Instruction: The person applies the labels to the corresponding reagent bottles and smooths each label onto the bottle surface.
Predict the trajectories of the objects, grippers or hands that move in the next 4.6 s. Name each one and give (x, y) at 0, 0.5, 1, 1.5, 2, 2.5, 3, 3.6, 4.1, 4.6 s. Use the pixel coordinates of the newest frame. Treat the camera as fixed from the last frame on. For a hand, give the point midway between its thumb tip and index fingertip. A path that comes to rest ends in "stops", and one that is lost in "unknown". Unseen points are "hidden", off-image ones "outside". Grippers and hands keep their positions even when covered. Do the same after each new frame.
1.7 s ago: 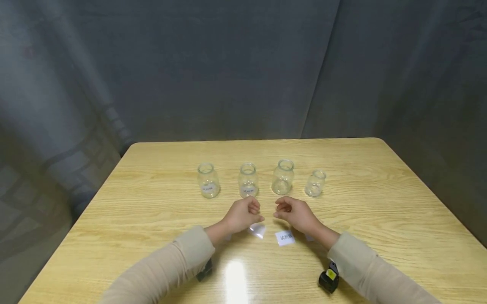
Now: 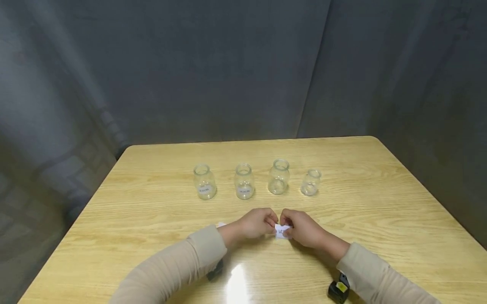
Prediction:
white printed label: (283, 231) (281, 214) (282, 208) (282, 212) (276, 210) (277, 215) (277, 214) (282, 218) (282, 220) (288, 212)
left hand: (280, 230) (277, 215) (276, 208) (276, 213) (273, 211) (280, 215) (280, 218) (272, 216) stops
right hand: (287, 232) (284, 212) (283, 209) (283, 213) (288, 207) (281, 216) (279, 218) (286, 218) (289, 221) (295, 215)

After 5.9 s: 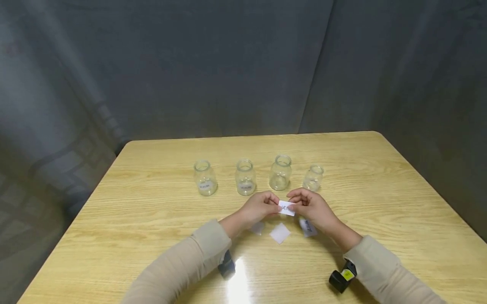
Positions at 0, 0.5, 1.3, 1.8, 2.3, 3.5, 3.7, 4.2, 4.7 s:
white printed label: (287, 208) (284, 201) (282, 193) (282, 187) stops
left hand: (284, 210) (282, 202) (279, 192) (280, 187) (280, 185) stops
right hand: (292, 204) (292, 203) (292, 193) (293, 187) (293, 185) (293, 179) stops

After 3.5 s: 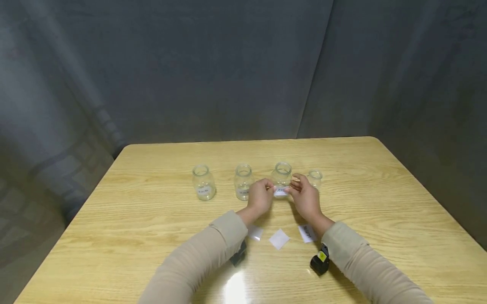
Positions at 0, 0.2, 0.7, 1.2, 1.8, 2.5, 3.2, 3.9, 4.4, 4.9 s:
white printed label: (307, 233) (307, 233) (307, 233) (307, 233) (307, 233) (307, 233) (307, 233) (307, 234) (307, 232) (307, 223)
left hand: (279, 189) (278, 189) (278, 185) (278, 188) (278, 185) (279, 198) (291, 216) (298, 225) (304, 228) (304, 224)
right hand: (292, 184) (293, 182) (293, 185) (293, 185) (294, 184) (301, 196) (308, 219) (310, 234) (312, 230) (314, 216)

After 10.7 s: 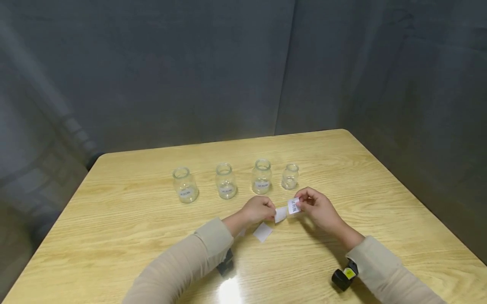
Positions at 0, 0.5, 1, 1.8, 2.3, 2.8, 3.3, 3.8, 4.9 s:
white printed label: (294, 206) (293, 205) (295, 207) (295, 197) (296, 193) (296, 188) stops
blank white backing paper: (280, 215) (289, 217) (291, 229) stops
left hand: (278, 216) (286, 218) (289, 212) (292, 198) (294, 193) (294, 188) (293, 187) stops
right hand: (300, 204) (300, 200) (301, 200) (303, 198) (305, 193) (304, 186) stops

